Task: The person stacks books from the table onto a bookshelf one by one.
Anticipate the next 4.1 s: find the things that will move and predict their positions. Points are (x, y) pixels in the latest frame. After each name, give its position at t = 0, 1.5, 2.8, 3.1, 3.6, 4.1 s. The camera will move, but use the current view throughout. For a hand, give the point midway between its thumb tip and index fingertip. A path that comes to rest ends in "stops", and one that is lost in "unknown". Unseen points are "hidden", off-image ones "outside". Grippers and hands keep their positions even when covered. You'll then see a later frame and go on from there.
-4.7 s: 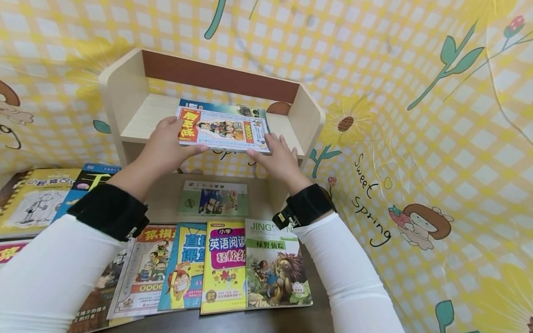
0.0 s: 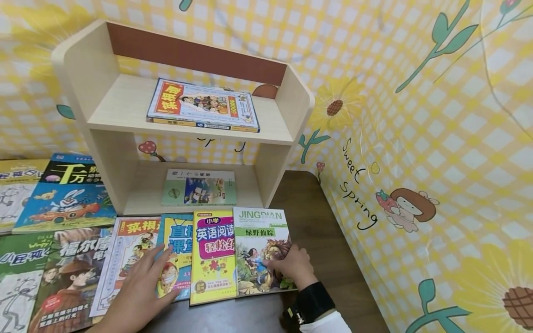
green and white book with lion cover: (265, 251) (255, 256) (250, 252) (235, 255) (219, 256) (218, 262)
left hand: (171, 269) (169, 270) (180, 250) (176, 243) (169, 248) (173, 260)
right hand: (272, 252) (266, 250) (264, 241) (252, 238) (234, 231) (231, 235)

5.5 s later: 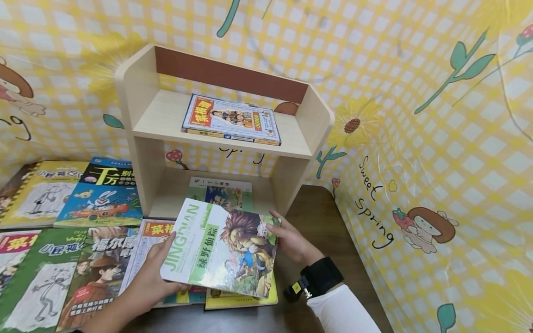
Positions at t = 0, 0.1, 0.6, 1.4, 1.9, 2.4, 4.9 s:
green and white book with lion cover: (223, 246) (221, 240) (215, 219) (217, 213) (218, 213) (219, 214) (220, 192)
left hand: (176, 255) (175, 251) (171, 234) (180, 220) (185, 220) (188, 222) (185, 206)
right hand: (260, 217) (258, 217) (246, 228) (245, 223) (245, 223) (243, 225) (241, 206)

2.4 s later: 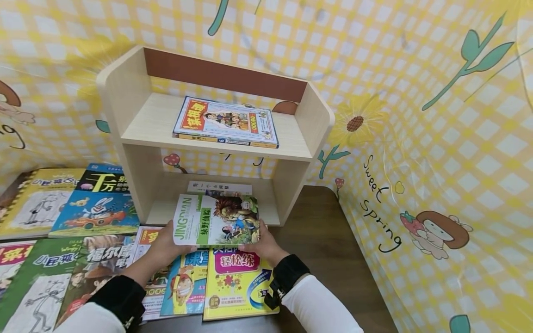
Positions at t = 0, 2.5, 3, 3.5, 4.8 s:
green and white book with lion cover: (217, 219) (218, 195) stops
left hand: (186, 228) (183, 211) (187, 209) (187, 205) (217, 257)
right hand: (242, 230) (241, 209) (242, 209) (252, 221) (272, 267)

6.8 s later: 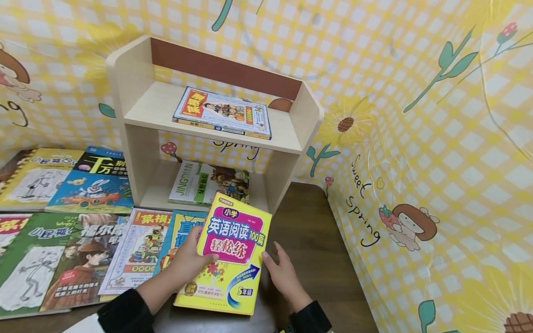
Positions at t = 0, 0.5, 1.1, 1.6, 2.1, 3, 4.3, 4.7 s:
yellow book with pink title panel: (228, 253) (211, 241) (208, 235) (209, 234) (219, 238) (226, 252) (220, 242) (217, 226)
left hand: (207, 240) (185, 231) (179, 228) (180, 231) (165, 219) (174, 223) (175, 229) (172, 220)
right hand: (261, 246) (234, 240) (233, 238) (233, 235) (241, 235) (252, 241) (253, 222) (258, 215)

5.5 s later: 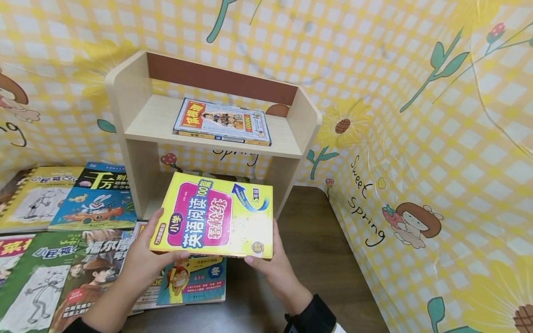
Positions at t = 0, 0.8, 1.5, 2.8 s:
yellow book with pink title panel: (215, 214) (217, 180) (222, 142) (223, 122)
left hand: (168, 224) (168, 195) (178, 145) (181, 124)
right hand: (252, 232) (260, 202) (261, 156) (250, 140)

